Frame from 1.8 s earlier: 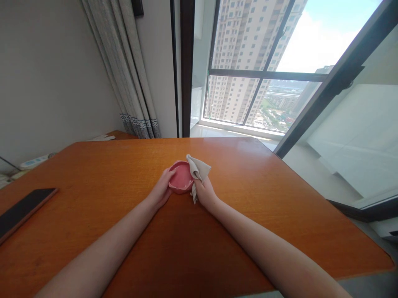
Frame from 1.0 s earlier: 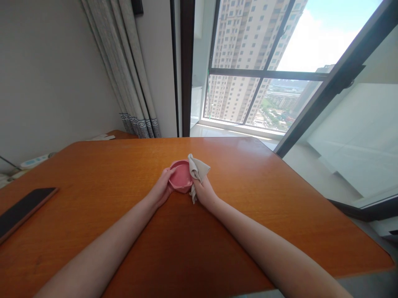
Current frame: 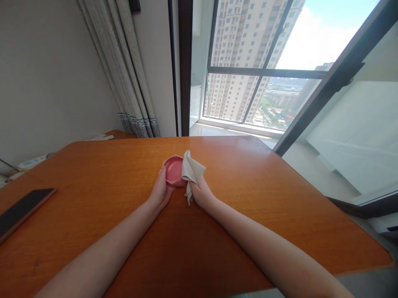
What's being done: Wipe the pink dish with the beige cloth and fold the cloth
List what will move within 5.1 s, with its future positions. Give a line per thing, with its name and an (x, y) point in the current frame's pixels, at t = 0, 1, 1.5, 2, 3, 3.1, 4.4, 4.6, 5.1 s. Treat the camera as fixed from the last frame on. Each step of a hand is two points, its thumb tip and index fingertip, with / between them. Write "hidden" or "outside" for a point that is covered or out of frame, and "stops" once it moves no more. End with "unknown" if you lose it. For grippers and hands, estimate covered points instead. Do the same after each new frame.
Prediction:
pink dish: (175, 171) (182, 177) (177, 169) (174, 171) (173, 173) (178, 174) (222, 157) (236, 161) (239, 163)
beige cloth: (193, 171) (198, 169) (197, 174) (193, 174) (190, 181) (194, 179) (187, 189) (187, 190) (187, 187)
left hand: (168, 166)/(174, 162) (176, 170)/(179, 165) (169, 165)/(171, 160) (169, 167)/(170, 163) (162, 168)/(163, 163) (168, 168)/(169, 165) (194, 197)/(193, 188) (193, 198)/(191, 191) (198, 209)/(198, 197)
right hand: (188, 175)/(185, 166) (192, 169)/(189, 162) (192, 169)/(188, 164) (187, 173)/(186, 165) (188, 171)/(185, 169) (191, 169)/(189, 168) (233, 156)/(231, 151) (248, 157)/(246, 154) (252, 161)/(247, 156)

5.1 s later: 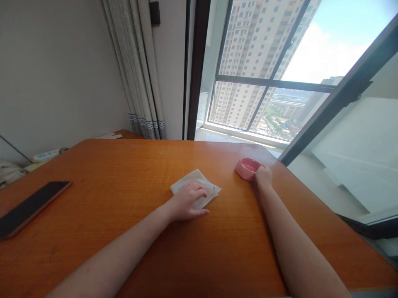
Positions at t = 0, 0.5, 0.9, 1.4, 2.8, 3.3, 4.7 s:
beige cloth: (196, 189) (193, 184) (192, 188) (195, 187) (191, 184) (188, 184) (177, 177)
left hand: (207, 211)/(207, 200) (198, 199)/(200, 194) (193, 196)/(194, 198) (198, 191)/(196, 193) (166, 169)/(165, 168) (164, 167)/(162, 169) (156, 162)/(154, 159)

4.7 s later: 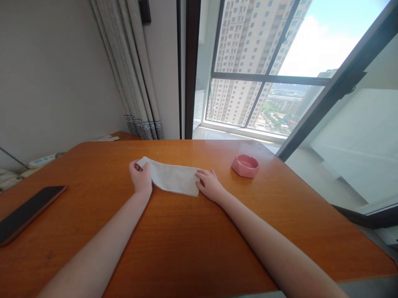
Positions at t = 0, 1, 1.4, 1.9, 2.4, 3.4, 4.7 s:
pink dish: (246, 166) (246, 166) (246, 166) (246, 166) (246, 166) (244, 165) (121, 162)
beige cloth: (172, 177) (182, 180) (237, 203) (280, 205) stops
left hand: (151, 163)/(149, 160) (167, 165)/(173, 170) (179, 172)/(181, 179) (188, 188)/(189, 189) (187, 194)/(190, 194) (187, 188)/(188, 189) (139, 166)/(130, 165)
right hand: (198, 181)/(195, 175) (183, 195)/(185, 192) (252, 213)/(248, 210) (240, 197)/(229, 186) (188, 189)/(178, 184) (236, 168)/(241, 168) (194, 179)/(192, 179)

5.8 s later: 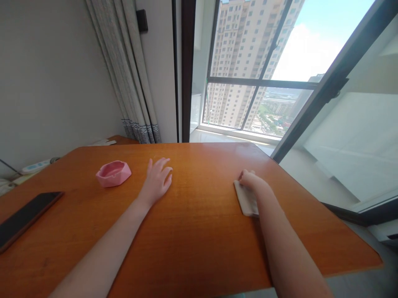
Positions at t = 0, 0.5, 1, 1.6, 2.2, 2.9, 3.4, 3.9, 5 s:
pink dish: (114, 174) (114, 174) (114, 174) (114, 174) (114, 174) (114, 174) (114, 174) (113, 172) (182, 175)
beige cloth: (250, 199) (204, 205) (124, 220) (80, 218) stops
left hand: (170, 176)/(172, 173) (200, 220)/(207, 204) (126, 224)/(123, 219) (120, 202)/(125, 198) (186, 179)/(187, 179) (188, 182)/(190, 183) (184, 179)/(188, 177) (132, 177)/(121, 171) (175, 182)/(175, 173)
right hand: (244, 182)/(245, 177) (214, 169)/(214, 162) unknown

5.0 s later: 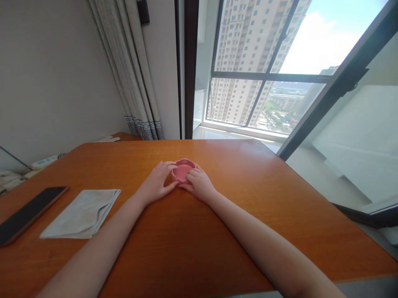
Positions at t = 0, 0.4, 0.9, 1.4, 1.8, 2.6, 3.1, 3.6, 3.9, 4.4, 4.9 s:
pink dish: (183, 171) (188, 170) (190, 170) (191, 169) (190, 170) (190, 170) (190, 170) (189, 169) (182, 167) (171, 174) (169, 171)
beige cloth: (84, 214) (84, 214) (84, 214) (77, 213) (146, 180) (165, 211) (193, 163) (194, 167) (189, 170) (180, 177) (181, 173)
left hand: (176, 179)/(176, 170) (115, 176)/(119, 173) (128, 174)/(128, 173) (120, 192)/(125, 180) (161, 183)/(167, 169) (168, 185)/(171, 178) (163, 173)/(166, 171) (169, 175)/(170, 173) (177, 174)/(172, 164) (166, 172)/(168, 168) (167, 173)/(166, 162)
right hand: (179, 185)/(186, 183) (182, 180)/(190, 181) (184, 179)/(191, 179) (184, 179)/(190, 179) (182, 182)/(183, 176) (170, 196)/(171, 186) (193, 172)/(192, 170) (188, 180)/(190, 177) (178, 182)/(180, 182) (173, 191)/(173, 192) (175, 187)/(175, 190)

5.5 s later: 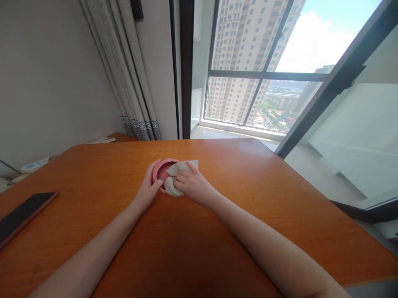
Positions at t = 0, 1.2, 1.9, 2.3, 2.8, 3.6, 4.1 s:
beige cloth: (179, 177) (177, 180) (177, 182) (177, 183) (176, 186) (178, 184) (181, 182)
left hand: (165, 178)/(161, 162) (167, 178)/(158, 164) (167, 180)/(156, 163) (166, 181)/(152, 166) (164, 182)/(163, 168) (169, 179)/(156, 163) (172, 181)/(160, 164)

